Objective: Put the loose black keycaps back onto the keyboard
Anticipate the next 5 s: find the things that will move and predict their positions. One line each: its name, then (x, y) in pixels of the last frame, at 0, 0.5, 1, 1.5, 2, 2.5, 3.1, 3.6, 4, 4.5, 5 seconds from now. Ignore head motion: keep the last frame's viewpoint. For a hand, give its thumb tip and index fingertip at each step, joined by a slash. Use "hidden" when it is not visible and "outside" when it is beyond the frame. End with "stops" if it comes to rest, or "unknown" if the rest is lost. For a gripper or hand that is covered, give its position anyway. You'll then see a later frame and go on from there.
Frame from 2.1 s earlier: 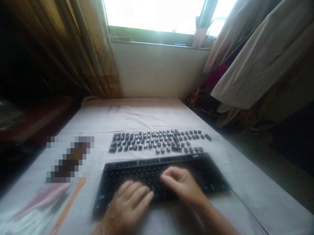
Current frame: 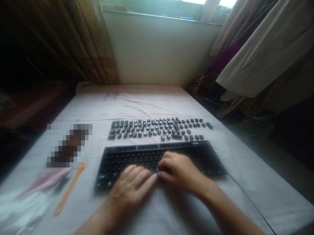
small black keycap: (163, 138) (163, 138) (163, 138) (163, 138) (163, 138) (163, 138) (163, 138) (163, 137) (163, 137) (163, 137) (166, 169)
right hand: (160, 172)/(159, 170) (159, 172)/(157, 171) (161, 167)/(159, 170) (162, 167)/(159, 171) (163, 167)/(159, 172) (164, 166)/(163, 170) (166, 159)/(165, 162) (166, 138)/(163, 136) (164, 139)/(162, 136) (165, 140)/(163, 138) (168, 172)/(164, 170)

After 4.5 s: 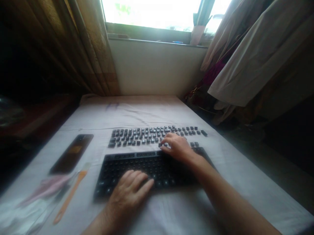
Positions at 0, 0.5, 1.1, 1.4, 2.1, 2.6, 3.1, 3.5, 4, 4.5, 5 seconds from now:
small black keycap: (160, 145) (163, 175) (161, 175) (161, 174) (161, 175) (161, 174) (161, 175) (161, 175) (162, 174) hidden hidden
left hand: (146, 190)/(153, 182) (150, 191)/(156, 184) (155, 189)/(161, 181) stops
right hand: (162, 148)/(161, 146) (165, 178)/(161, 176) (162, 178)/(159, 176) (162, 172)/(160, 177) (162, 172)/(162, 177) (162, 172)/(162, 177) (162, 173)/(162, 178) (162, 173)/(162, 178) (165, 169)/(166, 174) (165, 168)/(167, 173) (169, 156)/(168, 159)

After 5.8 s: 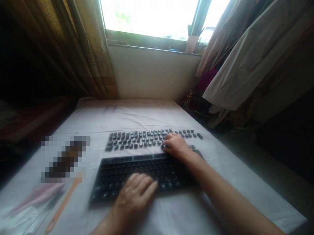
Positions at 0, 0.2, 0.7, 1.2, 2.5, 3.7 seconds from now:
small black keycap: (163, 147) (163, 146) (165, 155) (164, 178) stops
right hand: (164, 148)/(162, 146) (164, 148)/(162, 147) (165, 159)/(163, 156) (167, 181)/(163, 179) (165, 177)/(162, 179) (165, 176)/(163, 180)

